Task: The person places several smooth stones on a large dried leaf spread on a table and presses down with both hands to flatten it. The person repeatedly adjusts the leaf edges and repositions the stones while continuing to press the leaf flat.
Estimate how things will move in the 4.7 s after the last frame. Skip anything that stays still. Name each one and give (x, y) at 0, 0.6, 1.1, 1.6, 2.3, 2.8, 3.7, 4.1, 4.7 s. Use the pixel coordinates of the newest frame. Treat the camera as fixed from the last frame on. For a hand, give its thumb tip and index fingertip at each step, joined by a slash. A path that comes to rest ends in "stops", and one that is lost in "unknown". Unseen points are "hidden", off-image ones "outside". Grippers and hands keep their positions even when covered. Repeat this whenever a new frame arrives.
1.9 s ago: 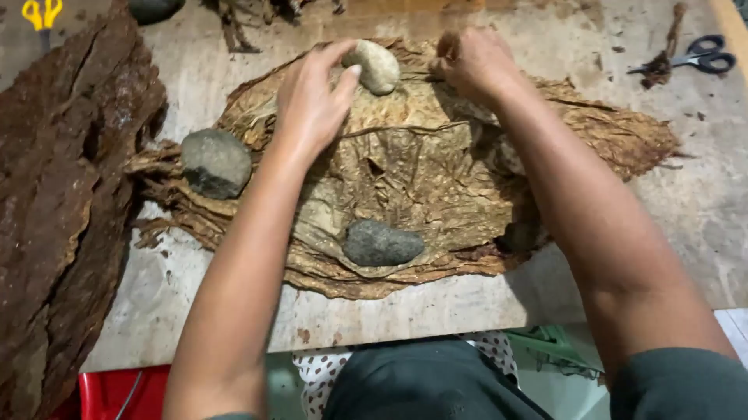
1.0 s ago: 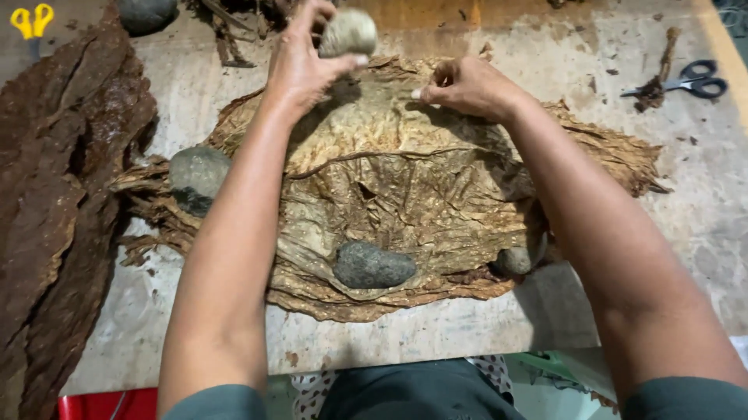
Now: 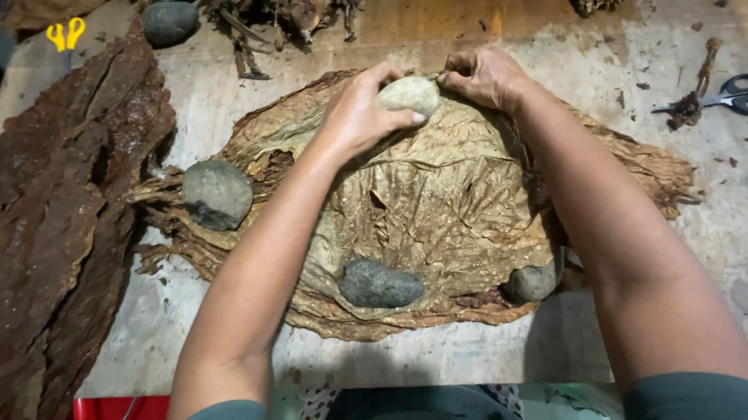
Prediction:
pale oval stone: (408, 97) (413, 93) (406, 59) (389, 167) (399, 74) (409, 102) stops
dark knobby stone: (533, 280) (533, 280) (533, 280) (533, 280) (533, 280) (533, 280) (533, 280) (523, 250) (698, 272)
large tan dried leaf: (415, 184) (415, 184) (409, 182) (416, 186) (417, 190) (416, 196) (416, 198) (402, 200) (429, 195)
left hand: (419, 123)/(406, 84) (360, 67)/(351, 71) (348, 90)/(352, 93) (343, 67)/(338, 70) (365, 75)/(360, 82) (420, 150)/(405, 127) (565, 208)/(576, 143) (464, 125)/(468, 138) (550, 204)/(562, 194)
right hand: (445, 79)/(444, 68) (451, 71)/(457, 69) (412, 82)/(412, 45) (388, 181)/(406, 146) (394, 83)/(416, 73) (490, 56)/(487, 37) (623, 188)/(618, 161) (494, 283)/(540, 217) (680, 287)/(721, 247)

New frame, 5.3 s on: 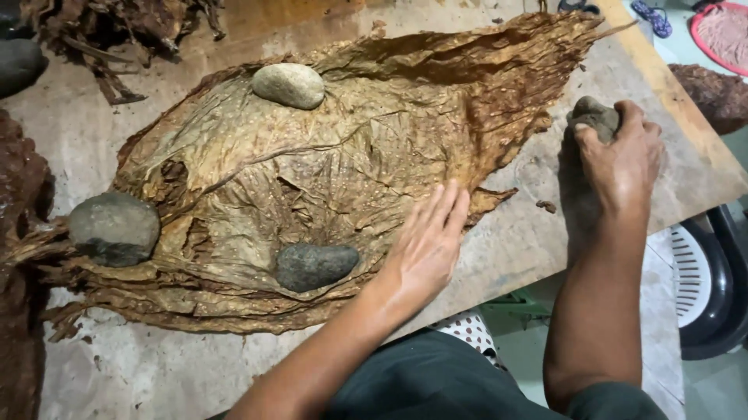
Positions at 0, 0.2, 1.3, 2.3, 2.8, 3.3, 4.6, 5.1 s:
pale oval stone: (289, 85) (289, 85) (289, 85) (307, 69) (295, 66) stops
dark knobby stone: (596, 124) (599, 125) (605, 138) stops
left hand: (431, 244)/(465, 188) (428, 235)/(424, 190) (416, 215)/(412, 227) (321, 94)/(302, 40) (387, 104)/(366, 55) (415, 136)/(401, 92) (477, 163)/(461, 98) (474, 163)/(456, 103)
right hand: (586, 126)/(620, 104) (583, 122)/(628, 102) (364, 51)/(372, 46) (352, 40)/(352, 45) (356, 37)/(359, 47) (515, 58)/(515, 84) (536, 56)/(532, 57) (467, 60)/(452, 55)

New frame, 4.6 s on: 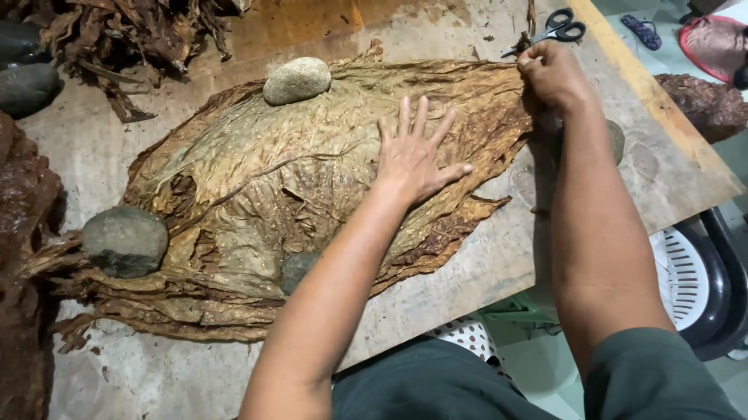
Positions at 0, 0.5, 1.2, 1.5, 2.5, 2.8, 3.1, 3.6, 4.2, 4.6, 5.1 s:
left hand: (472, 165)/(455, 105) (470, 167)/(451, 110) (471, 165)/(454, 107) (471, 165)/(453, 106) (471, 167)/(453, 108) (469, 167)/(453, 109) (469, 164)/(452, 107) (469, 166)/(453, 109) (465, 168)/(436, 123) (442, 211)/(426, 152) (449, 208)/(452, 199)
right hand: (525, 65)/(522, 66) (460, 69)/(446, 65) (528, 70)/(525, 77) (530, 55)/(529, 62) (509, 46)/(503, 36) (458, 103)/(467, 70) (483, 73)/(501, 53) (518, 46)/(493, 35) (424, 95)/(424, 72) stops

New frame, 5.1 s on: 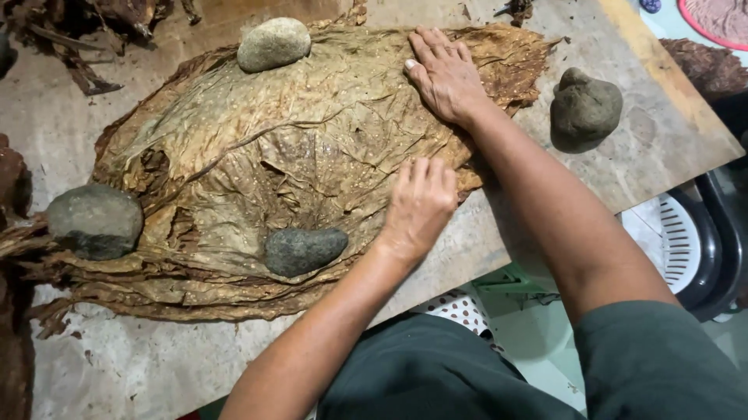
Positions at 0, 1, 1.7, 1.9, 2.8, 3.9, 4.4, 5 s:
dark knobby stone: (586, 108) (586, 108) (576, 84) (541, 41) (513, 56) stops
left hand: (439, 178)/(442, 168) (481, 224)/(466, 176) (484, 229)/(469, 180) (485, 229)/(469, 179) (471, 244)/(460, 235) (233, 63)/(209, 50) (243, 84)/(232, 75) (86, 68)/(95, 50)
right hand: (407, 61)/(411, 33) outside (561, 91)/(590, 62) (522, 56)/(546, 20) (259, 120)/(232, 97) (234, 162)/(242, 142) (227, 154)/(244, 139) (218, 159)/(201, 116)

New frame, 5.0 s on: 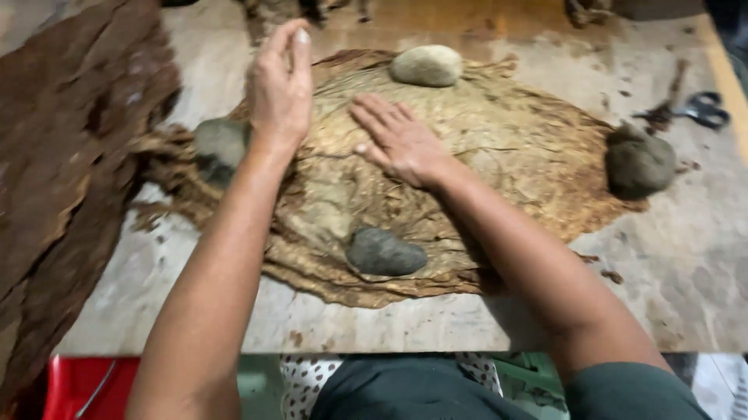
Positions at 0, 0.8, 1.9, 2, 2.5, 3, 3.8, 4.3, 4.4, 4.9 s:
round grey-green stone: (220, 150) (220, 150) (220, 150) (220, 150) (220, 150) (220, 150) (220, 150) (225, 153) (227, 153) (286, 106)
large tan dried leaf: (415, 173) (415, 173) (418, 174) (417, 174) (420, 172) (418, 170) (406, 184) (407, 180) (409, 180) (404, 187)
left hand: (300, 35)/(307, 23) (346, 140)/(331, 98) (339, 82)/(331, 85) (338, 80)/(329, 79) (323, 79)/(324, 83) (323, 65)/(315, 70) (170, 144)/(149, 137) (175, 156)/(164, 147) (174, 154)/(163, 146) (152, 148)/(142, 140)
right hand: (352, 147)/(347, 105) (341, 125)/(329, 98) (336, 178)/(337, 131) (337, 178)/(336, 131) (335, 176)/(337, 133) (319, 131)/(328, 91) (320, 136)/(329, 95) (219, 188)/(212, 113) (217, 187)/(211, 113) (270, 133)/(282, 63)

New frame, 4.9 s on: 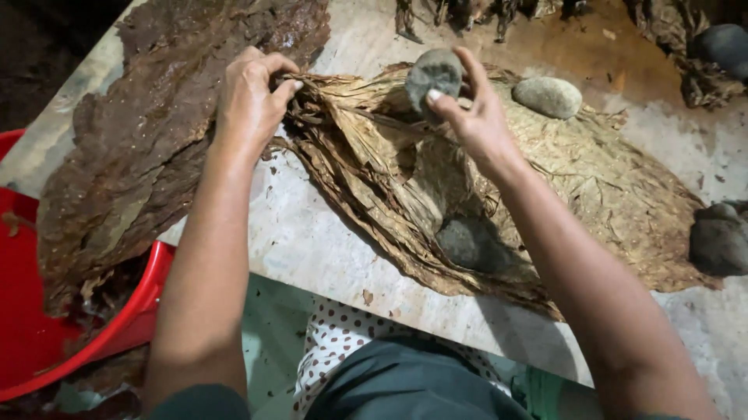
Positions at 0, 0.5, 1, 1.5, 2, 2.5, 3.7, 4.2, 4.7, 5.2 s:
round grey-green stone: (435, 84) (358, 118) stops
left hand: (300, 86)/(295, 76) (301, 96)/(302, 89) (440, 66)/(430, 74) (475, 77)/(444, 57) (452, 72)/(453, 70) (487, 70)/(472, 62) (558, 186)/(545, 131) (555, 185)/(541, 130) (556, 191)/(539, 135) (550, 190)/(539, 135)
right hand: (434, 99)/(455, 46) (349, 143)/(358, 86) (462, 137)/(471, 96) (462, 159)/(465, 120) (460, 160)/(464, 121) (489, 136)/(483, 109) (573, 150)/(590, 127) (565, 149)/(582, 127) (566, 139)/(580, 115) (549, 139)/(576, 109)

